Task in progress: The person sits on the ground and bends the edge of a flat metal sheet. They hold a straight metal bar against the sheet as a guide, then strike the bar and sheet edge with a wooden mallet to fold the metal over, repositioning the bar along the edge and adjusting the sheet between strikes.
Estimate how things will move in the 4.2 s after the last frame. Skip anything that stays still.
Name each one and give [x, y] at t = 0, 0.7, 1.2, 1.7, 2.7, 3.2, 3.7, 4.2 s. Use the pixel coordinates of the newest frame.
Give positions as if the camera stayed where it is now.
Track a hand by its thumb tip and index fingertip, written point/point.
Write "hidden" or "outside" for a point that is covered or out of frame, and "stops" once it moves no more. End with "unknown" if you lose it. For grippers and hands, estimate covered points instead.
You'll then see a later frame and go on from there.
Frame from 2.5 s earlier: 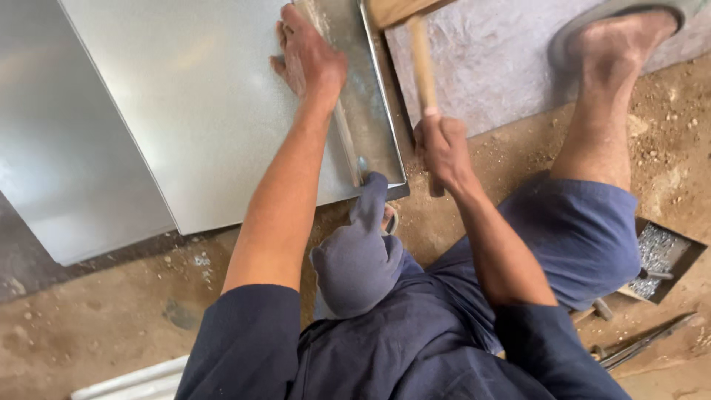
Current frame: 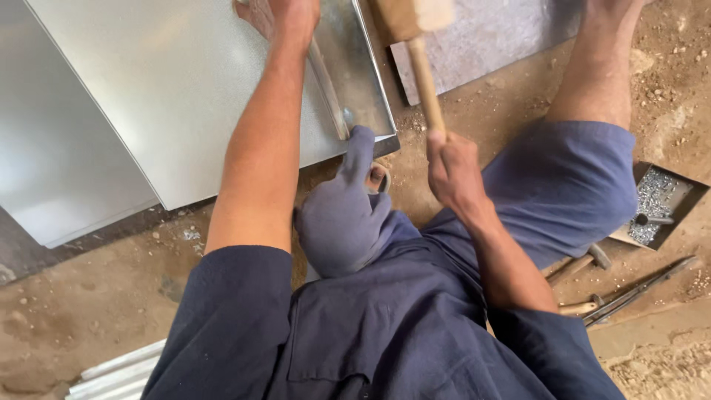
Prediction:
wooden mallet: [417, 50] [459, 148] [450, 58] [411, 6] outside outside outside outside
flat metal guide bar: hidden hidden [322, 21] outside outside outside outside outside
right hand: [430, 140]/[432, 164] [449, 198]/[444, 211] [425, 137]/[415, 161] [380, 105]/[411, 118] outside/[386, 3] outside outside outside

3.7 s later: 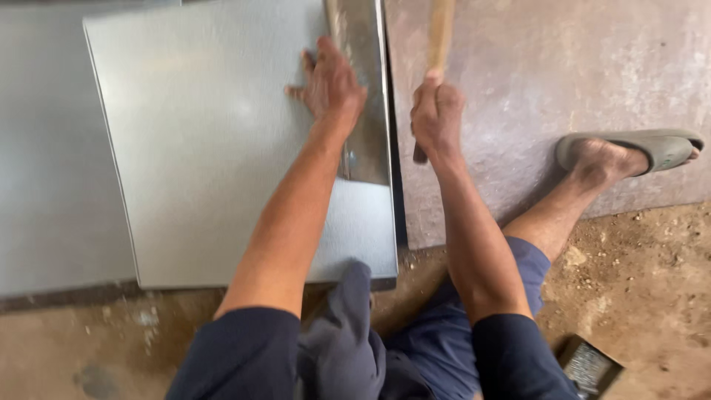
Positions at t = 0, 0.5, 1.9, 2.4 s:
wooden mallet: [441, 24] [421, 41] [451, 111] [452, 124]
flat metal guide bar: [364, 80] [367, 85] [367, 112] [363, 90]
left hand: [355, 88]/[325, 44] [349, 78]/[325, 41] [347, 81]/[343, 62] [344, 73]/[318, 30]
right hand: [433, 68]/[420, 107] [422, 89]/[422, 124] [433, 173]/[428, 202] [448, 198]/[438, 223]

